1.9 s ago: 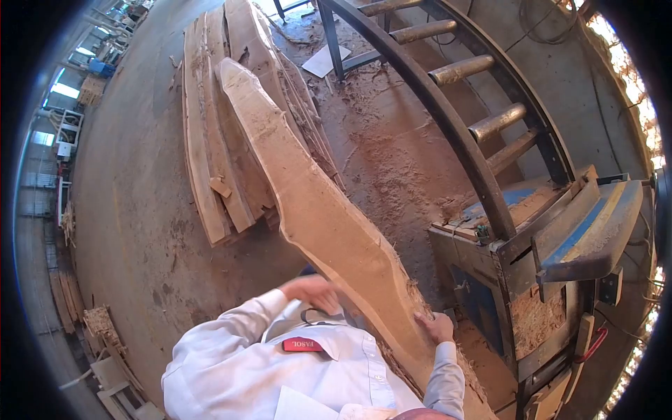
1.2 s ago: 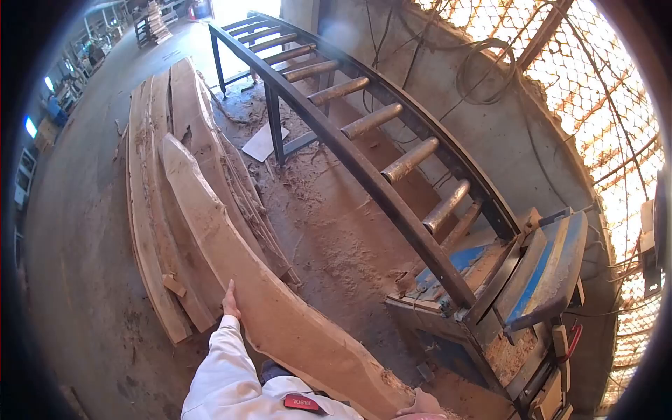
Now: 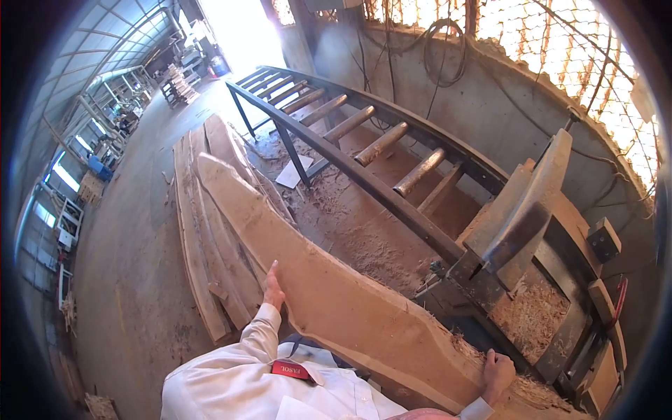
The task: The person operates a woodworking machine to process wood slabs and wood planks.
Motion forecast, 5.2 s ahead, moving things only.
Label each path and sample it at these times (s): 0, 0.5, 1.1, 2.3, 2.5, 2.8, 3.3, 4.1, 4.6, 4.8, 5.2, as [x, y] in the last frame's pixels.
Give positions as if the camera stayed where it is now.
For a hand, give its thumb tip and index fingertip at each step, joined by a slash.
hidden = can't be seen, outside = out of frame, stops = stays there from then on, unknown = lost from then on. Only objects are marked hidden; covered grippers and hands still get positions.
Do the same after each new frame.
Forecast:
long live-edge wood slab: [341, 304] [356, 247] [335, 197] [366, 146] [368, 134] [354, 124] [312, 105] [363, 111] [393, 132] [413, 138] [424, 151]
left hand: [276, 262]/[283, 261] [312, 209]/[313, 211] [305, 164]/[306, 169] [280, 128]/[281, 120] [297, 115]/[287, 112] [308, 119]/[295, 112] [300, 108]/[286, 104] [310, 104]/[304, 98] [329, 123]/[326, 119] [381, 157]/[383, 159] [405, 168]/[410, 174]
right hand: [493, 351]/[494, 360] [505, 361]/[503, 371] [468, 313]/[468, 321] [372, 119]/[390, 132] [375, 118]/[392, 121] [396, 156]/[410, 156] [429, 159]/[441, 157] [425, 155]/[435, 151] [380, 234]/[385, 238] [406, 340]/[408, 341] [418, 410]/[418, 409]

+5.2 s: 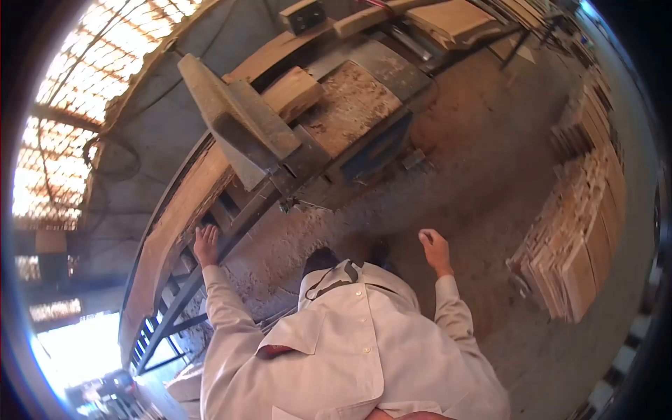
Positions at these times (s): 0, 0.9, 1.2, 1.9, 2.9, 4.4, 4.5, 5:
long live-edge wood slab: [184, 210] [178, 209] [179, 190] [175, 191] [181, 162] [192, 180] [194, 195] [194, 191]
thin bark strip: hidden hidden hidden hidden [297, 109] [224, 185] [222, 189] [278, 262]
left hand: [196, 231]/[203, 224] [208, 203]/[205, 200] [229, 188]/[224, 186] [227, 195]/[221, 195] [207, 196]/[206, 201] [201, 206]/[208, 205] [196, 216]/[203, 215] [262, 308]/[264, 302]
right hand: [422, 234]/[423, 233] [461, 154]/[461, 155] [421, 79]/[425, 76] [360, 57]/[374, 45] [353, 57]/[370, 45] [355, 55]/[368, 49] [356, 56]/[368, 50] [363, 59]/[367, 61]

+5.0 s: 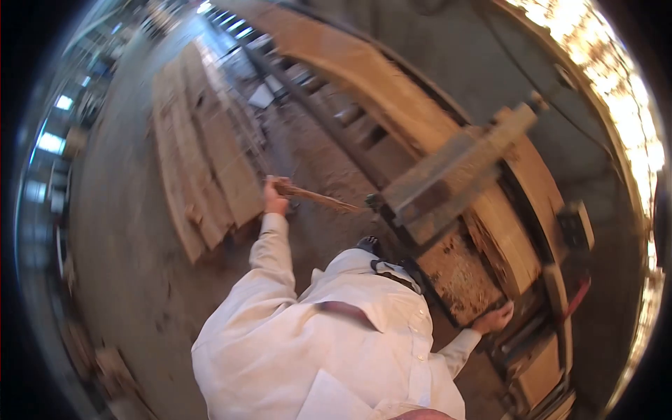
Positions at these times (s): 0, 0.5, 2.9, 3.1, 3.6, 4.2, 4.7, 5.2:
long live-edge wood slab: [394, 94] [394, 94] [367, 79] stops
thin bark strip: [315, 196] [242, 194] hidden hidden hidden hidden hidden hidden
small wood scrap: hidden hidden [501, 192] [501, 192] [516, 207] [472, 274] [344, 249] hidden
left hand: [269, 176]/[275, 178] [235, 210]/[230, 206] [380, 122]/[383, 105] [390, 121]/[388, 114] [400, 155]/[400, 151] [386, 183]/[387, 186] [324, 248]/[326, 247] [268, 205]/[271, 208]
right hand: [513, 304]/[511, 303] [492, 261]/[482, 254] [501, 304]/[514, 309] [502, 303]/[516, 310] [513, 225]/[523, 218] [475, 281]/[479, 274] [408, 264]/[409, 253] [491, 286]/[491, 281]

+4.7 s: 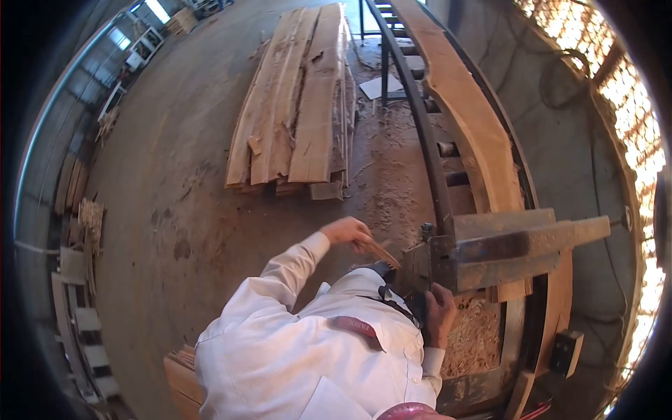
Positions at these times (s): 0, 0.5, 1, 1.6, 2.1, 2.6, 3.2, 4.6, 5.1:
long live-edge wood slab: [472, 121] [472, 121] [472, 121] [470, 127] [468, 123] [486, 143] [484, 165] [478, 152] [475, 141]
left hand: [369, 238]/[369, 239] [340, 173]/[340, 177] [467, 151]/[466, 158] [482, 192]/[478, 193] [471, 154]/[464, 163] [475, 173]/[471, 179] [474, 165]/[466, 168] [465, 178]/[461, 166] [457, 181]/[471, 163]
right hand: [432, 296]/[437, 287] [480, 358]/[481, 354] [470, 388]/[474, 396] [483, 383]/[486, 397] [491, 379]/[491, 394] [491, 385]/[491, 394] [491, 382]/[492, 392] [478, 366]/[484, 359] [495, 324]/[494, 320]

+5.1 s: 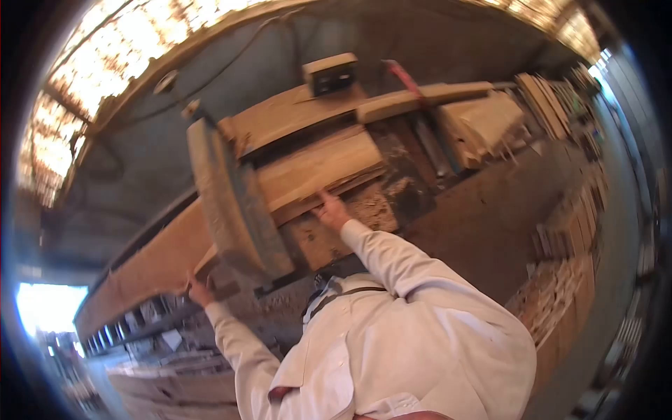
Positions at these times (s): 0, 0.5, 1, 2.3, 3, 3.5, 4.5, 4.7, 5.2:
long live-edge wood slab: [173, 252] [158, 265] [148, 272] [165, 261] [166, 256] [171, 251] [189, 243] [194, 240] [201, 234]
short wood piece with ragged bark edges: [315, 171] [381, 173] [491, 118] stops
left hand: [208, 278]/[187, 270] [205, 275]/[185, 268] [196, 272]/[190, 269] [189, 265]/[193, 268] [190, 268]/[195, 263] [209, 265]/[208, 261] [184, 268]/[193, 271] stops
right hand: [319, 189]/[316, 188] [407, 186]/[402, 183] [511, 130]/[518, 137] [403, 172]/[417, 160] [387, 176]/[408, 160] unknown

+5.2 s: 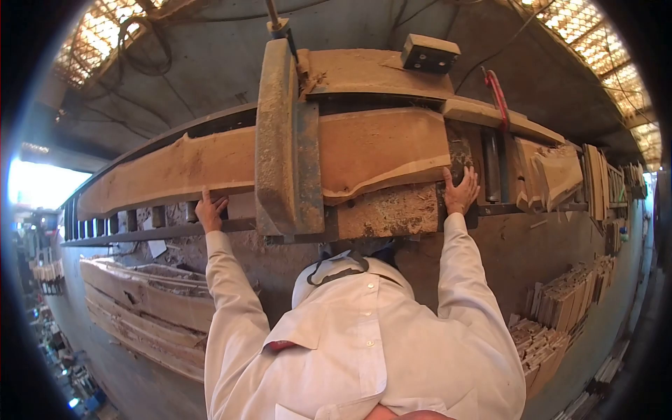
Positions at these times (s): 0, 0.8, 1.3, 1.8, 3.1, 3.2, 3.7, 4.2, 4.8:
long live-edge wood slab: [236, 160] [200, 170] [194, 175] [185, 167] [151, 182] [152, 177] [192, 168] [197, 157] [321, 135]
short wood piece with wavy pale edge: hidden [370, 147] [374, 152] [387, 159] [565, 167] [567, 168] [560, 165] stops
left hand: [204, 187]/[213, 194] [209, 190]/[213, 200] [202, 194]/[208, 201] [220, 197]/[204, 186] [208, 193]/[202, 181] [207, 193]/[200, 180] [239, 196]/[235, 201] [211, 190]/[207, 181] [225, 187]/[221, 185]
right hand: [445, 171]/[468, 167] [393, 182]/[380, 179] [367, 184]/[364, 173] [387, 185]/[385, 180] [553, 182]/[565, 187] [545, 186]/[557, 186] [467, 195]/[476, 189] [442, 181]/[465, 169] [443, 170]/[454, 159]

